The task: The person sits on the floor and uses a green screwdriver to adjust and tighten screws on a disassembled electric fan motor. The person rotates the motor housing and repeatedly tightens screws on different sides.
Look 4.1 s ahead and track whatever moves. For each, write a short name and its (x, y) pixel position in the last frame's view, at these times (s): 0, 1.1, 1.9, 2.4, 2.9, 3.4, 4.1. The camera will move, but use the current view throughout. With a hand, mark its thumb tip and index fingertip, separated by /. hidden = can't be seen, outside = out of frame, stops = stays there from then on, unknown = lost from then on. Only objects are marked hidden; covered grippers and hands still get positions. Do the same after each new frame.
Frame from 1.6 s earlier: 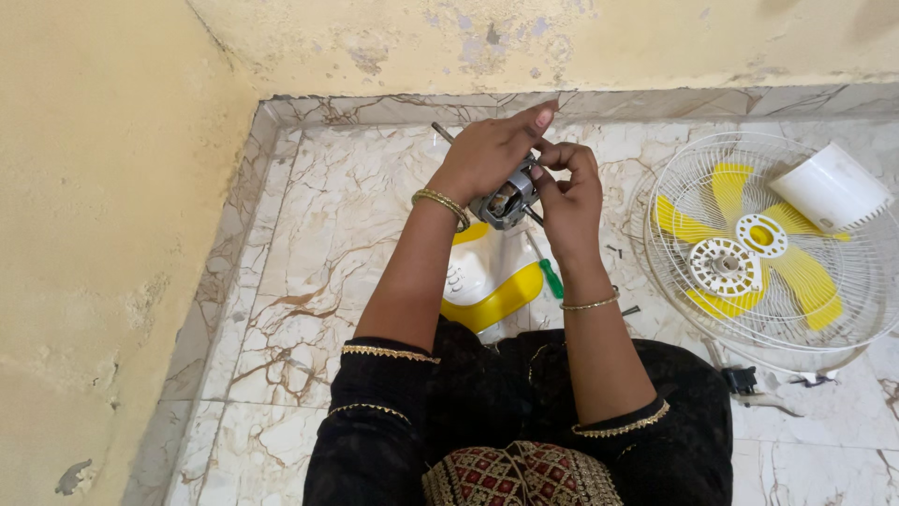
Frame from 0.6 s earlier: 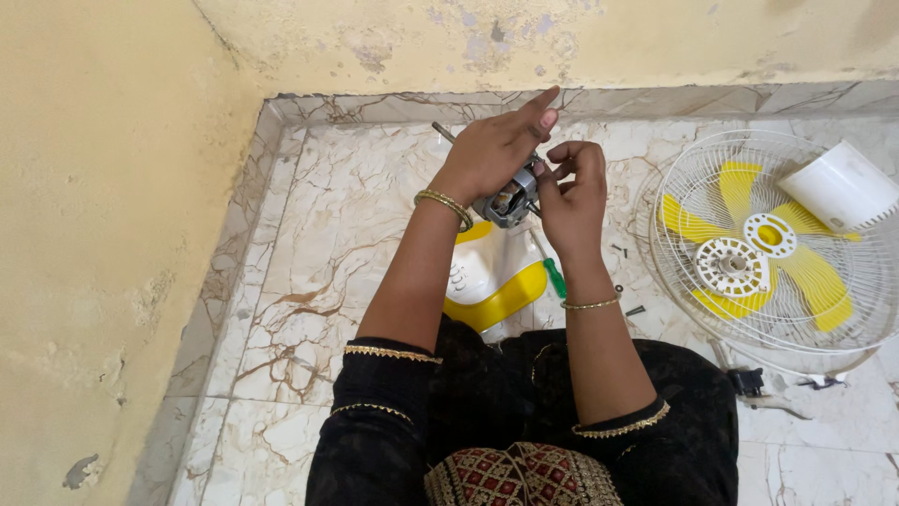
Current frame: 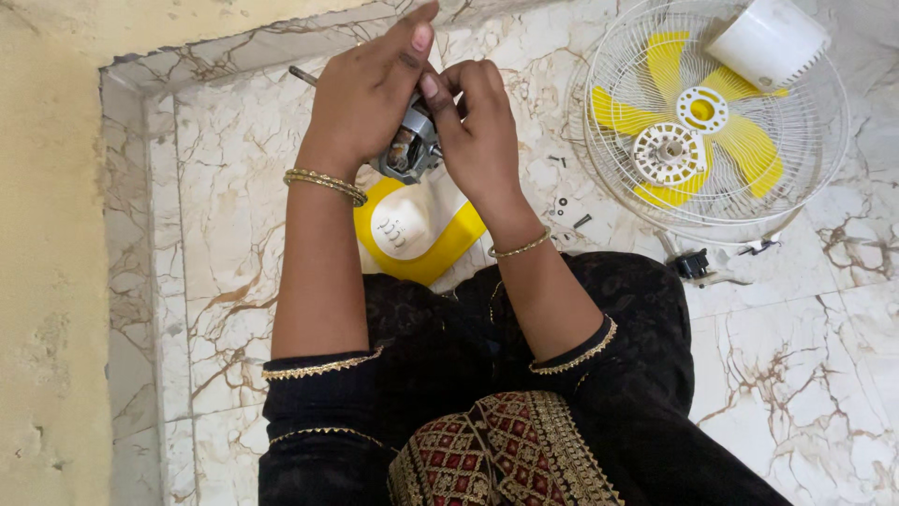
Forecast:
grey metal fan motor: (405, 138) (402, 143) (399, 149) (403, 145) (423, 147) (396, 114) (389, 125)
long metal bolt: hidden hidden (429, 113) (482, 122) (597, 228) hidden hidden
left hand: (423, 32)/(435, 7) (416, 44)/(425, 37) (417, 49)/(424, 53) (415, 46)/(425, 54) (446, 71)/(451, 56) (325, 121)/(279, 86) (363, 163)/(365, 112)
right hand: (430, 86)/(441, 88) (432, 106)/(447, 94) (422, 102)/(442, 94) (491, 134)/(503, 140) (600, 227)/(616, 232) (471, 181)/(511, 121) (377, 178)/(413, 97)

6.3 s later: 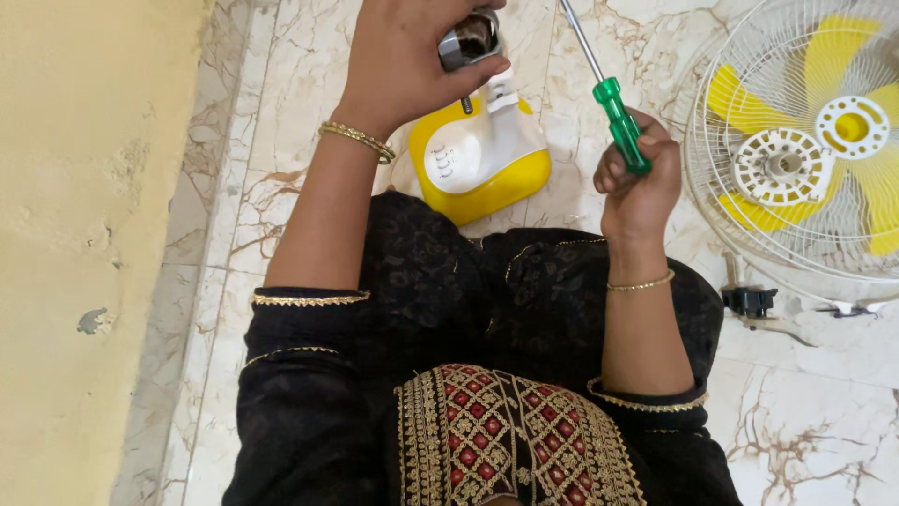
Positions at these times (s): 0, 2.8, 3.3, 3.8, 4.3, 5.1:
grey metal fan motor: (466, 35) hidden hidden (485, 6) outside outside
green-handled screwdriver: (612, 104) (571, 130) (561, 133) (563, 126) (563, 111) (609, 100)
right hand: (651, 136)/(620, 115) (599, 157)/(583, 146) (583, 160)/(576, 147) (562, 170)/(559, 154) (564, 159)/(575, 151) (625, 140)/(643, 133)

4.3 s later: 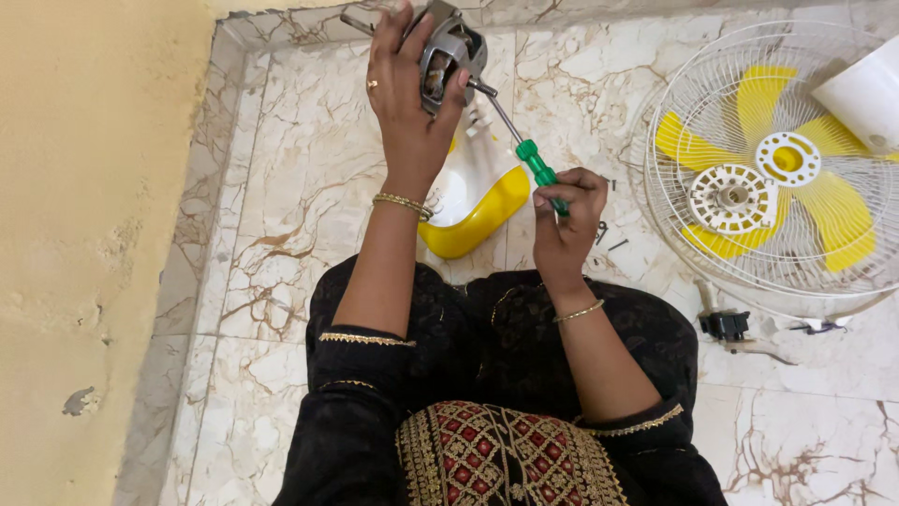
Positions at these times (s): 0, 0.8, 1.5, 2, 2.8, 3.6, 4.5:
grey metal fan motor: (444, 59) (442, 60) (428, 73) (292, 134) (326, 221) (360, 253) (502, 228)
green-handled screwdriver: (531, 156) (567, 144) (602, 212) (526, 248) (619, 202) (530, 171) (661, 189)
yellow and white fan base: (471, 197) (471, 197) (471, 197) (455, 188) (548, 125) (482, 81) (416, 87)
left hand: (462, 73)/(427, 21) (465, 86)/(415, 12) (453, 90)/(408, 21) (303, 148)/(252, 99) (313, 239)/(296, 215) (326, 274)/(344, 240) (497, 229)/(484, 208)
right hand: (537, 196)/(545, 189) (586, 177)/(599, 170) (633, 165)/(627, 163) (509, 201)/(516, 209) (641, 136)/(651, 141) (534, 104)/(543, 111) (724, 193)/(738, 189)

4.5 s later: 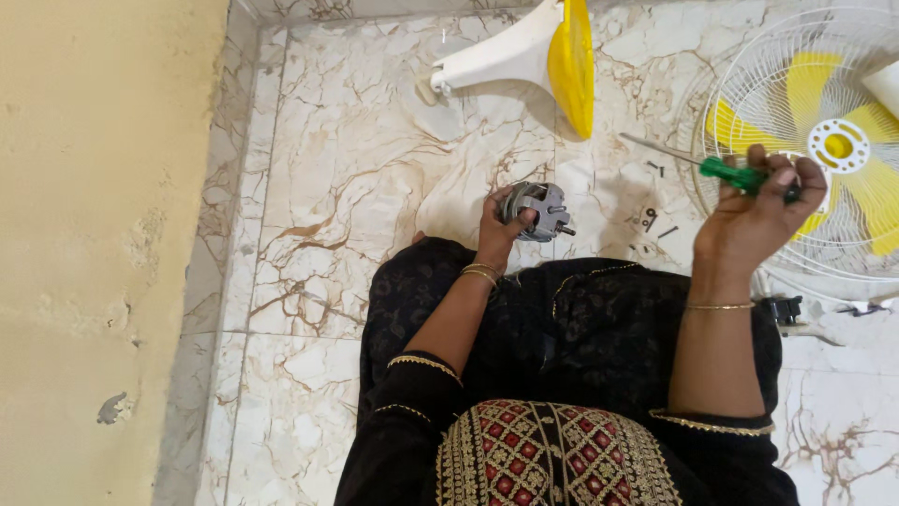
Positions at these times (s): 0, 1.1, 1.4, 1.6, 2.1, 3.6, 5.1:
grey metal fan motor: (535, 211) (532, 243) stops
green-handled screwdriver: (716, 169) (614, 185) (611, 180) (611, 179) (605, 170) (633, 124) (579, 144)
left hand: (533, 212)/(514, 190) (510, 229)/(521, 222) (512, 230)/(522, 223) (513, 230)/(522, 224) (513, 229)/(522, 223) (509, 221)/(526, 220) (509, 223)/(526, 223)
right hand: (789, 173)/(800, 168) (652, 200)/(664, 201) (652, 200)/(663, 201) (647, 198)/(656, 202) (634, 199)/(642, 201) (603, 176)/(617, 148) (587, 176)/(610, 155)

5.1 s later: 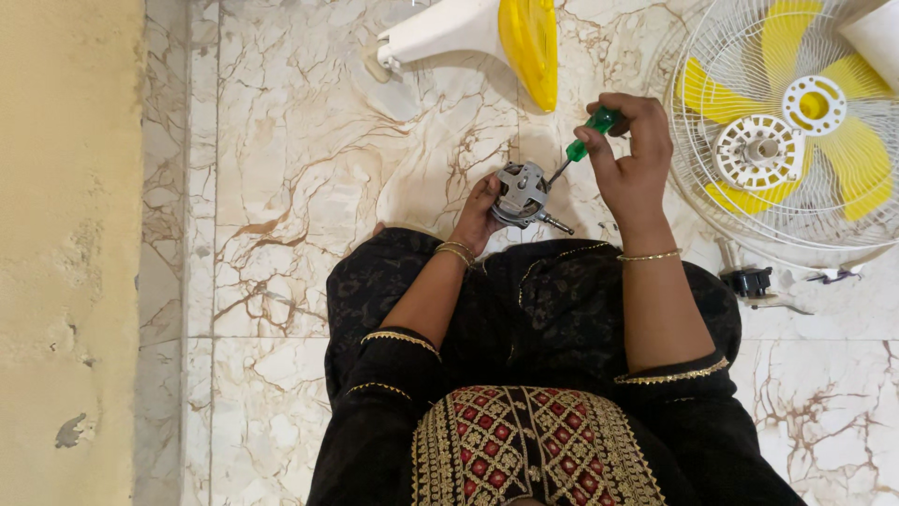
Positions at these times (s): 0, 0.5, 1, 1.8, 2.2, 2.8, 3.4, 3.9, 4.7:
green-handled screwdriver: (579, 148) (579, 146) (573, 148) (593, 150) (554, 209) stops
left hand: (492, 178)/(511, 175) (492, 176)/(511, 173) (492, 176)/(512, 174) (500, 173)/(513, 170) (507, 168)/(526, 165) (500, 165)/(521, 165) (508, 168)/(517, 171) (496, 164)/(521, 159) (548, 205)/(532, 155)
right hand: (578, 126)/(604, 100) (590, 127)/(611, 81) (592, 136)/(612, 84) (618, 140)/(636, 139) (574, 166)/(582, 164) (557, 177)/(565, 174) (563, 181)/(564, 182) (558, 172)/(562, 172) (554, 172)/(557, 170)

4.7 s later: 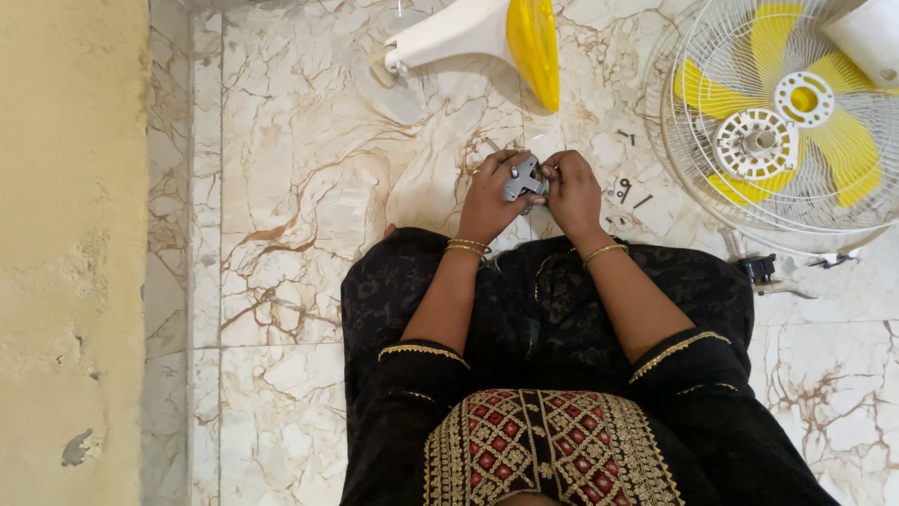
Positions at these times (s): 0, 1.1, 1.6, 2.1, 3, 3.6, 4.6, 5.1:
green-handled screwdriver: (551, 204) (551, 204) (551, 204) (551, 204) (609, 143) (575, 148) stops
small motor screw: (545, 171) (541, 172) (547, 177) (582, 168) (602, 195) hidden hidden hidden
right hand: (548, 170)/(551, 169) (551, 173)/(550, 173) (555, 182)/(561, 181) (557, 177)/(559, 164) (632, 139)/(652, 125) (585, 140)/(595, 116) (584, 142)/(594, 119) (579, 141)/(604, 118)

